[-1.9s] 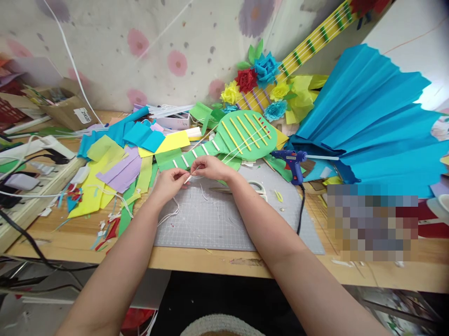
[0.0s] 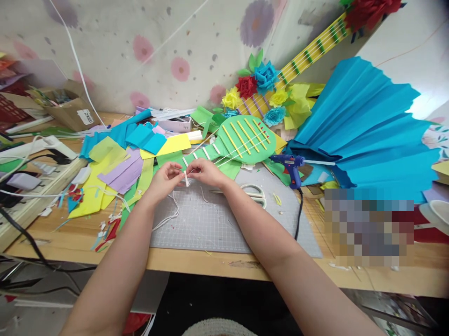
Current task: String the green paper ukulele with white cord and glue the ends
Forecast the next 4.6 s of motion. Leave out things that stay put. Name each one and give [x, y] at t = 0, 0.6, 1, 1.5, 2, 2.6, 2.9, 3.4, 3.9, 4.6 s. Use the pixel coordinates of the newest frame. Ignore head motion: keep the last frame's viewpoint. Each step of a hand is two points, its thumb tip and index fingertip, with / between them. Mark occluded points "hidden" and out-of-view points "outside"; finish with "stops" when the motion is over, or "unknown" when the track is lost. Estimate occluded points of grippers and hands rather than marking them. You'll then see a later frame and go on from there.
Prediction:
white cord strings tied to a small white stick: [187, 177] [170, 175] [168, 177] [166, 175] [167, 174] [168, 174] [167, 172] [165, 173] stops
left hand: [189, 175]/[181, 169] [171, 172]/[160, 164] [166, 175]/[157, 163] [166, 171]/[162, 164] [166, 171]/[164, 163] [165, 172]/[166, 164] [165, 172]/[164, 161] [163, 172]/[161, 159] [156, 170]/[155, 160] [166, 173]/[157, 171]
right hand: [187, 176]/[186, 176] [186, 173]/[182, 162] [182, 176]/[178, 168] [182, 177]/[178, 166] [186, 169]/[185, 169] [193, 167]/[188, 164] [178, 177]/[172, 161] [169, 176]/[159, 161] stops

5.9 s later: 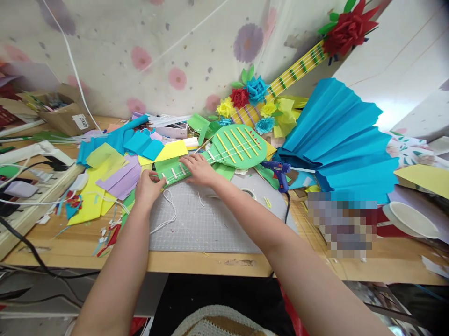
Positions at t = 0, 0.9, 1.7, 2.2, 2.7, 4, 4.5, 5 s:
green paper ukulele: [214, 156] [218, 165] [219, 162] [219, 161] [221, 160] [226, 158] stops
blue hot glue gun: [279, 170] [279, 170] [279, 170] [278, 168] [292, 160] [245, 146] [238, 141] [240, 143]
white cord strings tied to a small white stick: [165, 179] [170, 197] [169, 197] [169, 196] [171, 194] [177, 189] stops
left hand: [165, 178]/[157, 174] [171, 197]/[164, 195] [170, 195]/[163, 193] [173, 197]/[164, 192] [174, 194]/[168, 189] [179, 188]/[172, 185] stops
right hand: [189, 179]/[180, 160] [194, 191]/[182, 173] [265, 187]/[267, 191] [274, 177]/[278, 176] [284, 172]/[283, 170] [241, 156]/[242, 152] [233, 151]/[235, 146] [236, 154]/[236, 149]

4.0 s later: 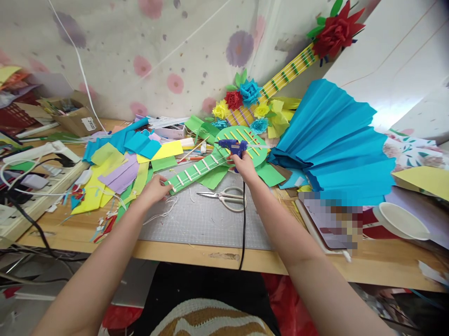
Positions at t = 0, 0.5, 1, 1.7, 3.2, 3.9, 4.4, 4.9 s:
blue hot glue gun: [235, 147] [229, 142] [230, 143] [229, 140] [220, 146] [252, 179] stops
white cord strings tied to a small white stick: [171, 187] [171, 186] [170, 187] [171, 186] [175, 184] [175, 182] [174, 178] [178, 172]
left hand: [172, 186]/[167, 182] [172, 186]/[167, 182] [172, 187]/[166, 182] [172, 186]/[166, 182] [174, 185]/[172, 184] [181, 185]/[170, 179] [178, 183]/[173, 173] [181, 183]/[178, 163]
right hand: [231, 156]/[233, 153] [224, 151]/[225, 147] [226, 154]/[227, 149] [224, 151]/[226, 147] [218, 157]/[218, 154] [251, 187]/[250, 183] [257, 196]/[266, 194] [182, 180]/[185, 163]

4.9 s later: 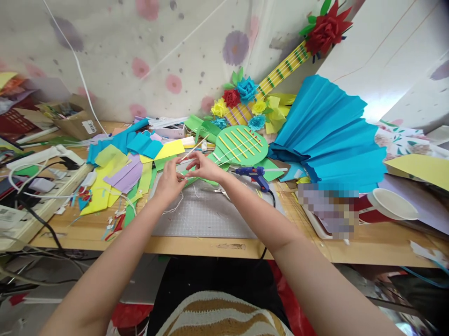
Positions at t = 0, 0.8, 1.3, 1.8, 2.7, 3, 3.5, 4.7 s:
white cord strings tied to a small white stick: [182, 169] [186, 170] [186, 172] [185, 172] [171, 178] [169, 177] [174, 178] [174, 176]
left hand: [186, 180]/[182, 160] [190, 180]/[184, 161] [188, 182]/[183, 164] [189, 183]/[181, 166] [178, 185]/[172, 170] [177, 181]/[170, 172] [178, 178]/[173, 170] [178, 178]/[174, 170]
right hand: [186, 176]/[188, 160] [189, 178]/[189, 165] [189, 176]/[189, 164] [188, 178]/[188, 165] [212, 164]/[209, 163] [242, 144]/[243, 144] [247, 144]/[246, 142] [265, 139]/[261, 136]

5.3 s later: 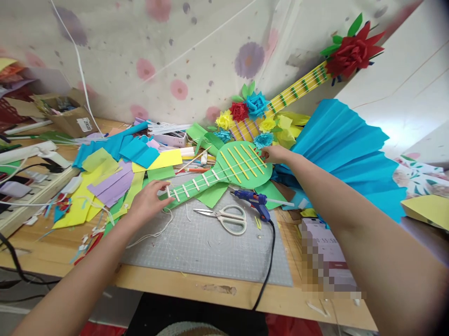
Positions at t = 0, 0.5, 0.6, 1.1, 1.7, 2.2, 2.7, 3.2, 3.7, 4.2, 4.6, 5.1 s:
blue hot glue gun: [255, 199] [255, 199] [255, 199] [255, 199] [255, 199] [255, 199] [255, 199] [255, 199] [255, 201] [263, 196] [239, 182] [216, 191]
white cord strings tied to a small white stick: [168, 192] [166, 195] [165, 196] [165, 198] [164, 200] [164, 200] [164, 200] [164, 200] [165, 201] [164, 202] stops
left hand: [172, 197]/[170, 185] [170, 200]/[167, 189] [170, 201]/[167, 190] [170, 204]/[167, 192] [172, 206]/[167, 193] [170, 206]/[166, 192] [170, 206]/[165, 193] [170, 206]/[166, 196] [169, 207]/[166, 198] [170, 207]/[167, 198] [170, 207]/[166, 198] [168, 204]/[165, 192]
right hand: [266, 162]/[262, 158] [264, 161]/[261, 159] [264, 160]/[261, 158] [212, 178]/[206, 175] [176, 209]/[169, 190] [178, 209]/[172, 187] [182, 206]/[176, 188] [206, 210]/[206, 209] [257, 213]/[270, 213] [254, 205]/[254, 200] [232, 191]/[229, 192] [209, 200]/[213, 201]

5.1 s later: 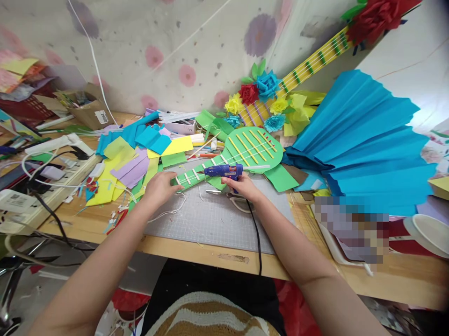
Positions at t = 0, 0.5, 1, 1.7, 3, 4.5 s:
white cord strings tied to a small white stick: [177, 180] [189, 173] stops
left hand: [182, 185]/[179, 175] [190, 172]/[194, 174] stops

